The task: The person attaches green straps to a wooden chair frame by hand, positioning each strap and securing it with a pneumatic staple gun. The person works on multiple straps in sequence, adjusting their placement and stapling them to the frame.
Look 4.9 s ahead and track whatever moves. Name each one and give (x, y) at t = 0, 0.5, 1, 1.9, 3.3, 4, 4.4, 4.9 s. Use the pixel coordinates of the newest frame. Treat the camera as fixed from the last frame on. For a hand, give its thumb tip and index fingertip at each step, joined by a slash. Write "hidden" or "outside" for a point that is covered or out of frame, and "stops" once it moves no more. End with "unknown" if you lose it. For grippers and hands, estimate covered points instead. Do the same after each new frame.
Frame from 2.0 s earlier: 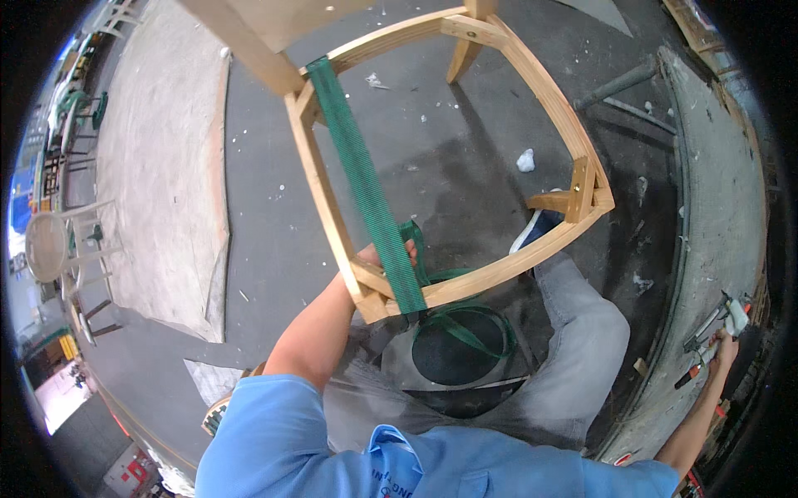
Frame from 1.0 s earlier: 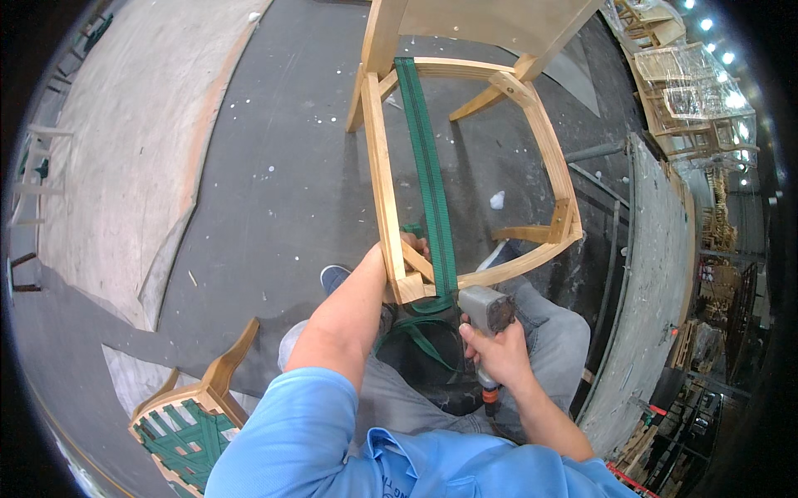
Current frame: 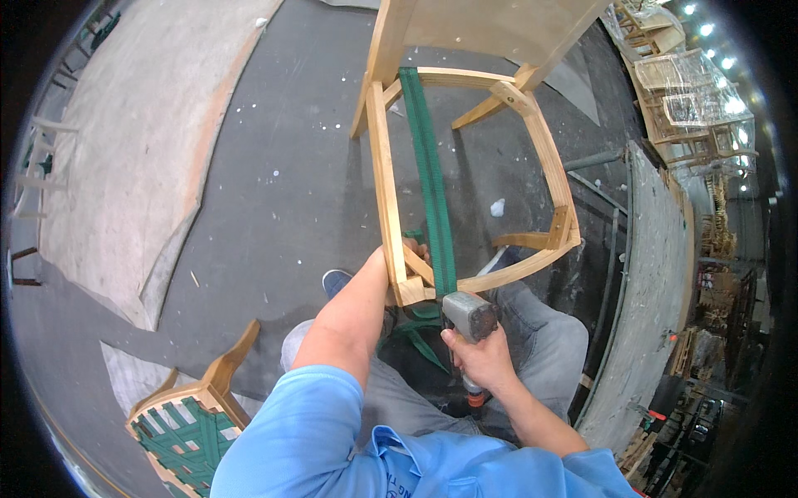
gray pneumatic staple gun: (469, 330) (556, 360) (547, 358) (498, 318) (477, 313) (596, 345) (599, 391) (577, 409)
short green webbing strap: (431, 179) (405, 171) (411, 178) (427, 176) (431, 172) (408, 178) (401, 166) (391, 152)
long green webbing strap: (420, 330) (470, 341) (483, 363) (443, 333) (428, 319) (500, 358) (491, 357) (471, 343)
left hand: (427, 257)/(427, 259) (376, 247)/(371, 246) (431, 304)/(409, 283) (443, 234)/(446, 244) (442, 236)/(446, 245) (444, 258)/(428, 255) (418, 271)/(396, 240) (417, 265)/(400, 241)
right hand: (446, 336)/(460, 301) (555, 369)/(575, 327) (559, 382)/(571, 338) (490, 331)/(500, 291) (459, 322)/(471, 285) (612, 341)/(607, 335) (620, 389)/(615, 386) (597, 415)/(582, 422)

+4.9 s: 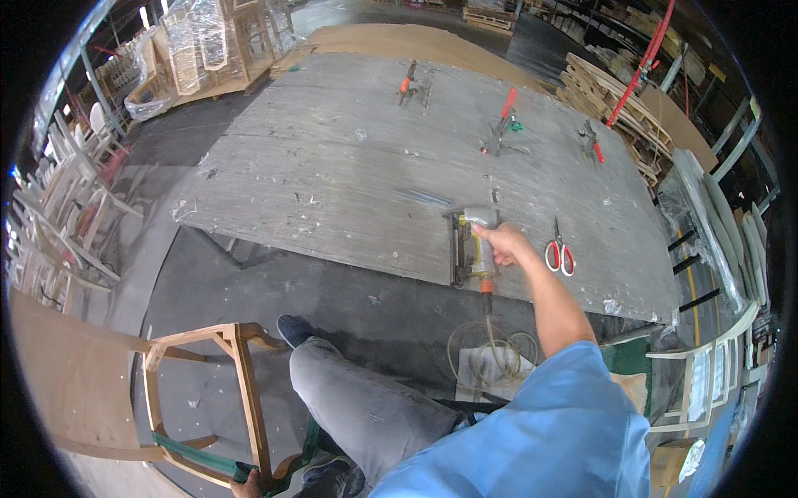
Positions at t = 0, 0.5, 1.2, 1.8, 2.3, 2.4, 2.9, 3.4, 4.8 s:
wooden chair frame: (150, 396) (149, 423) (156, 447) stops
red-and-white-handled scissors: (559, 251) (562, 264) (253, 439) (260, 463) (248, 467) (232, 449) (565, 266) (592, 316) hidden
short green webbing strap: (197, 456) (209, 456) (209, 453) (211, 452) (249, 491) stops
long green webbing strap: (299, 454) (298, 460) (276, 480) (269, 490) (263, 495) (256, 489) (289, 456) (303, 459) (267, 448)
left hand: (255, 464)/(244, 467) (254, 473)/(256, 476) (230, 476)/(239, 474) (235, 476)/(245, 472) (231, 479)/(234, 472) (233, 478)/(233, 470) (273, 443)/(267, 437) (286, 447)/(279, 441) (258, 459)/(264, 463)
right hand: (477, 228)/(490, 242) (555, 243)/(559, 239) (286, 415)/(261, 401) (278, 439)/(265, 442) (271, 450)/(252, 444) (264, 427)/(242, 416) (558, 254)/(565, 241) (454, 274)/(455, 255) (261, 430)/(268, 434)

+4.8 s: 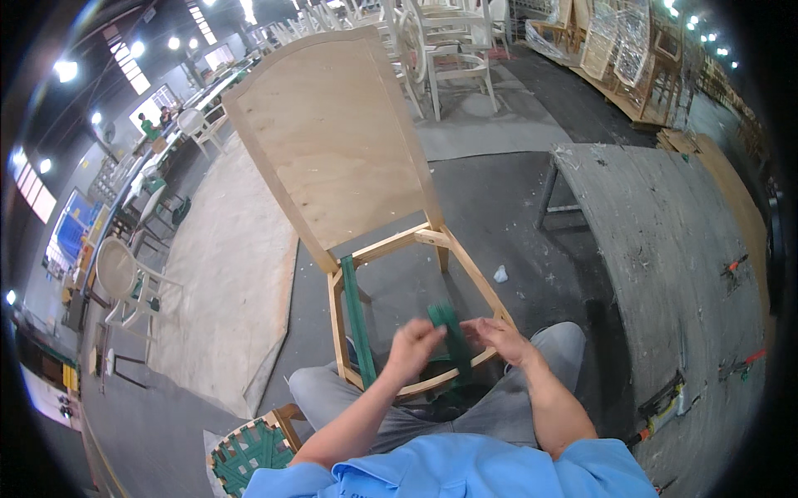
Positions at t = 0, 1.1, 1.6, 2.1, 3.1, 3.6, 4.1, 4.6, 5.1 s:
long green webbing strap: (454, 339) (446, 350) (438, 352) (438, 349) (447, 300) stops
left hand: (441, 335)/(436, 340) (428, 332)/(432, 332) (424, 330)/(429, 334) (429, 332)/(423, 322) (417, 244)/(413, 245) (419, 235)/(415, 239) stops
right hand: (472, 328)/(464, 333) (448, 343)/(449, 342) (446, 332)/(445, 324) (445, 320)/(444, 315) (466, 262)/(467, 252) (463, 266)/(466, 259) (431, 246)/(428, 234) stops

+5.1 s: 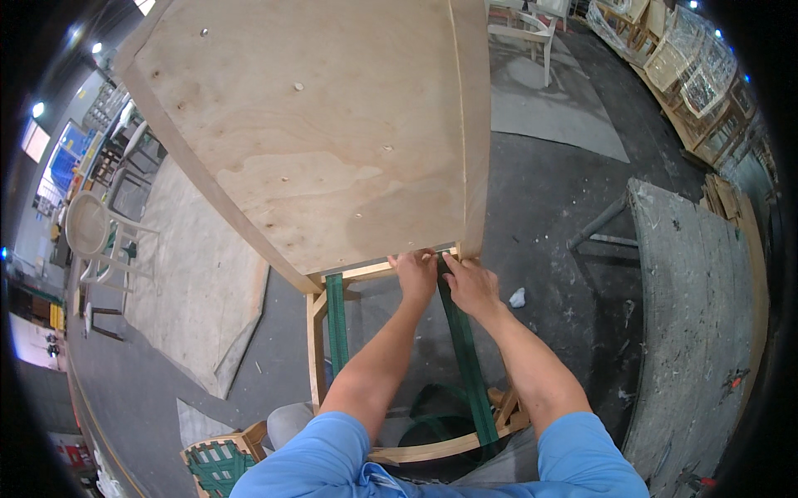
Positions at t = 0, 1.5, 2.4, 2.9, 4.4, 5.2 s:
gray pneumatic staple gun: hidden hidden outside (665, 456) (448, 289) (445, 286)
left hand: (435, 256)/(432, 252) (430, 279)/(438, 254) (423, 291)/(438, 262) (433, 286)/(445, 257) (449, 280)/(452, 255) (446, 290)/(453, 261)
right hand: (448, 276)/(448, 254) (450, 275)/(451, 254) (630, 495)/(629, 492) (675, 441)/(676, 438) (461, 268)/(467, 270) (456, 272)/(461, 272)

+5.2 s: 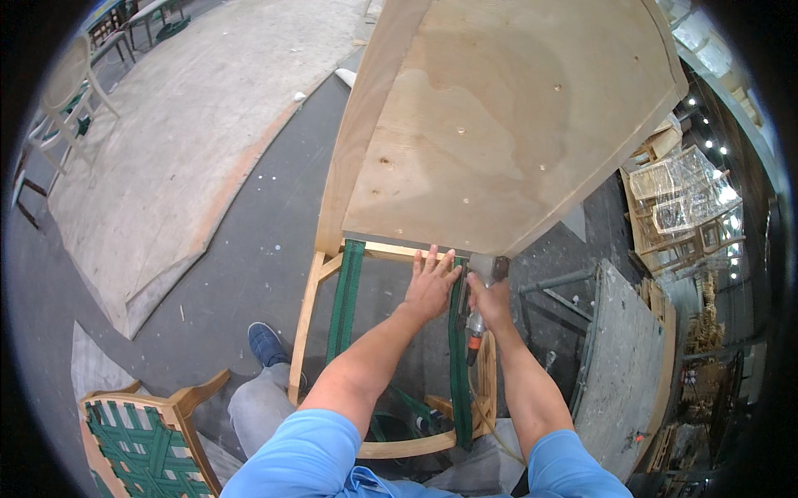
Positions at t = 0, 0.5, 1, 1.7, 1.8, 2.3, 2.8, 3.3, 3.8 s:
wooden chair frame: (404, 253) (404, 253) (404, 253) (404, 253) (404, 253) (404, 253) (404, 253) (416, 250) (422, 258)
gray pneumatic staple gun: (483, 285) (481, 285) (478, 287) (484, 286) (484, 286) (593, 402) outside outside outside
left hand: (445, 289)/(461, 265) (440, 289)/(457, 267) (441, 287)/(457, 267) (439, 288)/(458, 266) (438, 288)/(458, 265) (432, 277)/(446, 258) (425, 326)/(421, 304) (340, 327)/(327, 312) (313, 348)/(292, 358)
right hand: (468, 275)/(470, 278) (465, 274)/(466, 276) (464, 276)/(465, 278) (469, 275)/(471, 279) (469, 274)/(471, 279) (573, 393)/(571, 388) outside outside (502, 389)/(515, 389)

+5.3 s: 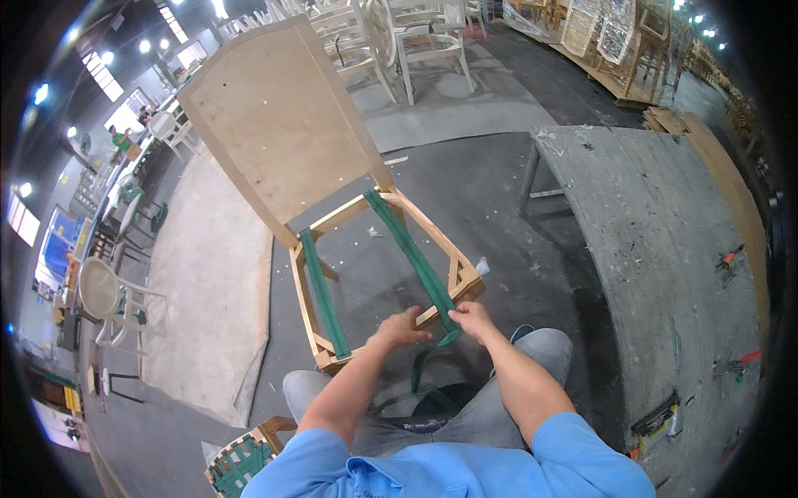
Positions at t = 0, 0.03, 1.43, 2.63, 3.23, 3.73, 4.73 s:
left hand: (426, 327)/(417, 310) (427, 329)/(418, 312) (472, 368)/(468, 380) (456, 330)/(435, 339) (452, 332)/(426, 338) (453, 333)/(428, 340) (448, 336)/(431, 344)
right hand: (446, 312)/(453, 314) (446, 313)/(453, 315) (443, 327)/(440, 340) (465, 345)/(464, 347) (470, 329)/(439, 342) (467, 329)/(453, 323) (460, 317)/(452, 313)

